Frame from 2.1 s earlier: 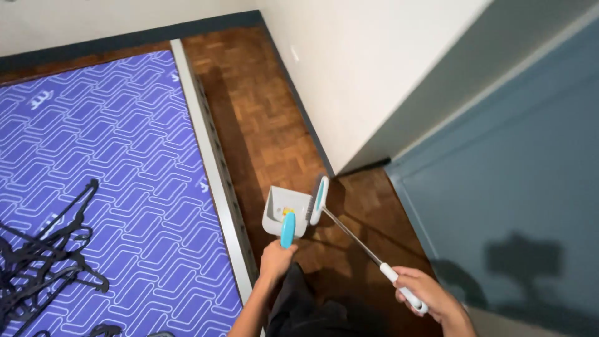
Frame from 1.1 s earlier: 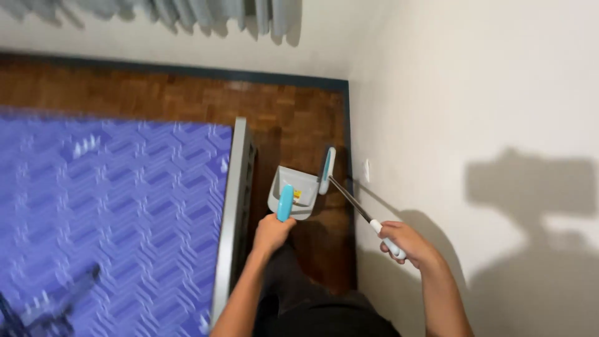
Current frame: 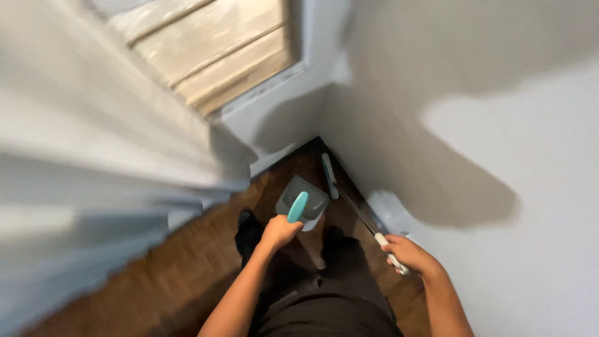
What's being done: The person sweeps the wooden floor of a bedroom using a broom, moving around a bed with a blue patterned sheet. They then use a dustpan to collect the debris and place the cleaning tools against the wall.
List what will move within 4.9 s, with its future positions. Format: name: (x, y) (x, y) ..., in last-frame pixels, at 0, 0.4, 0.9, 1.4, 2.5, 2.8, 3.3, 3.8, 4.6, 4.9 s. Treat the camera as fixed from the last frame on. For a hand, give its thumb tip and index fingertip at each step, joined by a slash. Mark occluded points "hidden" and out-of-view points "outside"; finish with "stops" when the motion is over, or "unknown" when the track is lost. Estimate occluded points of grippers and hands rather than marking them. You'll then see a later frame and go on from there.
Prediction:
broom with white grip: (356, 208) (355, 278) (372, 309) (361, 275) (337, 222) (342, 210) (310, 174) (315, 161) (301, 189) (307, 180)
gray dustpan with turquoise handle: (301, 203) (295, 183) (299, 193) (309, 204) (313, 202) (295, 190) (273, 171) (274, 169) (271, 174) (271, 176)
left hand: (300, 228)/(293, 229) (263, 207)/(257, 205) (255, 210)/(250, 208) (267, 217)/(257, 217) (268, 219)/(259, 218) (247, 210)/(239, 211) (238, 201)/(230, 204) (242, 201)/(235, 204) (244, 202)/(236, 204) (235, 207)/(227, 210)
right hand: (385, 248)/(382, 241) outside (349, 322)/(345, 326) outside (323, 255)/(322, 259) (335, 257)/(336, 263) (306, 214)/(308, 216) (308, 203)/(309, 201) (304, 231)/(305, 229) (296, 224)/(298, 222)

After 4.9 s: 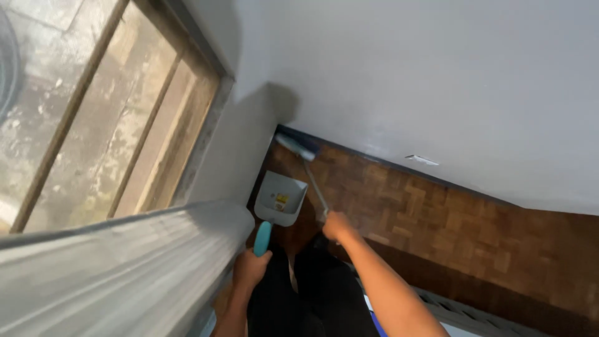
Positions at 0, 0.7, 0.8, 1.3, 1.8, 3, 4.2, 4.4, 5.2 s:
broom with white grip: (313, 180) (316, 212) (323, 209) (300, 244) (295, 236) (412, 277) (428, 270) (355, 219) outside
gray dustpan with turquoise handle: (279, 201) (278, 214) (276, 215) (263, 246) (257, 247) (251, 281) (256, 278) (251, 277) outside
left hand: (270, 255)/(264, 262) (268, 255)/(262, 260) (263, 263)/(256, 268) (246, 290)/(243, 291) (240, 305)/(234, 310) outside outside outside outside
right hand: (333, 227)/(332, 222) (351, 240)/(352, 237) (364, 235)/(366, 233) (335, 282)/(339, 276) (320, 276)/(319, 275) outside (424, 299)/(422, 306) (353, 244)/(353, 248) outside

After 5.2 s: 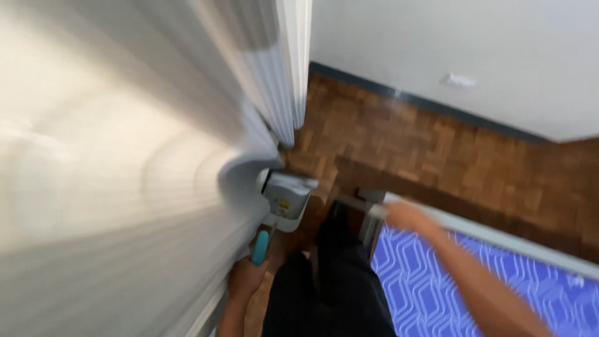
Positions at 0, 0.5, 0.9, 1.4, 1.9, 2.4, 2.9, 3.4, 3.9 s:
broom with white grip: (332, 196) (316, 187) (336, 233) (284, 300) (333, 327) outside outside outside outside
gray dustpan with turquoise handle: (284, 205) (272, 245) (271, 259) (253, 314) outside outside outside outside outside
left hand: (268, 262)/(258, 270) (254, 309)/(246, 314) (249, 336)/(242, 334) outside outside outside outside outside outside
right hand: (387, 224)/(387, 220) (329, 226)/(330, 227) (398, 252)/(395, 247) outside outside outside outside outside outside

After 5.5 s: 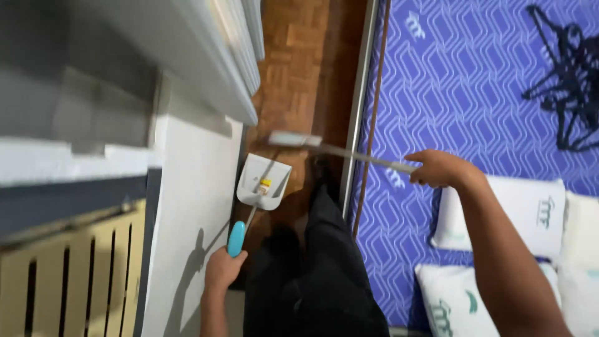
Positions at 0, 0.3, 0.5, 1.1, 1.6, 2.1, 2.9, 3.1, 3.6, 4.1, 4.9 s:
broom with white grip: (346, 154) (329, 181) (300, 224) (294, 210) (354, 111) outside outside outside outside outside outside
gray dustpan with turquoise handle: (262, 185) (245, 213) (239, 225) (244, 227) (293, 139) outside outside outside outside outside outside
left hand: (243, 253)/(235, 258) (233, 274)/(221, 276) (231, 279)/(221, 280) (249, 269)/(241, 269) (289, 161)/(280, 167) outside/(306, 4) outside outside outside outside outside
right hand: (413, 182)/(404, 161) (339, 238)/(338, 235) (347, 265)/(345, 252) (333, 257)/(329, 255) (390, 160)/(384, 168) outside outside outside outside outside outside

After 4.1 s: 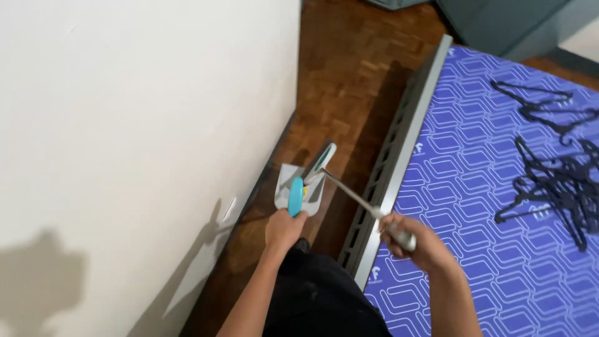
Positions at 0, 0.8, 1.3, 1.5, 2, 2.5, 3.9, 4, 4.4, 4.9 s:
broom with white grip: (350, 192) outside outside outside outside outside outside outside outside outside
gray dustpan with turquoise handle: (299, 192) (365, 5) outside outside outside outside outside outside outside outside
left hand: (305, 215)/(296, 227) (360, 10)/(351, 26) outside outside outside outside outside outside outside outside
right hand: (396, 226)/(381, 227) outside outside outside outside outside outside outside outside outside

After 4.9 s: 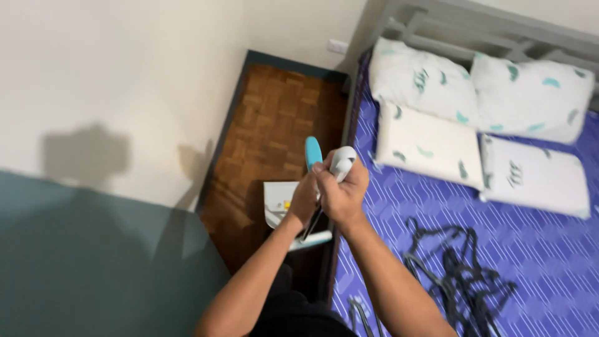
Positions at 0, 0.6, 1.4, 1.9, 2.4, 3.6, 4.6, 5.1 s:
broom with white grip: (318, 213) outside outside outside outside outside outside outside
gray dustpan with turquoise handle: (284, 203) (289, 73) (263, 9) outside outside outside outside outside
left hand: (317, 161)/(333, 168) (314, 31)/(324, 49) outside/(287, 2) outside outside outside outside outside
right hand: (319, 166)/(325, 166) outside outside outside outside outside (270, 7)/(275, 18) outside/(280, 1)

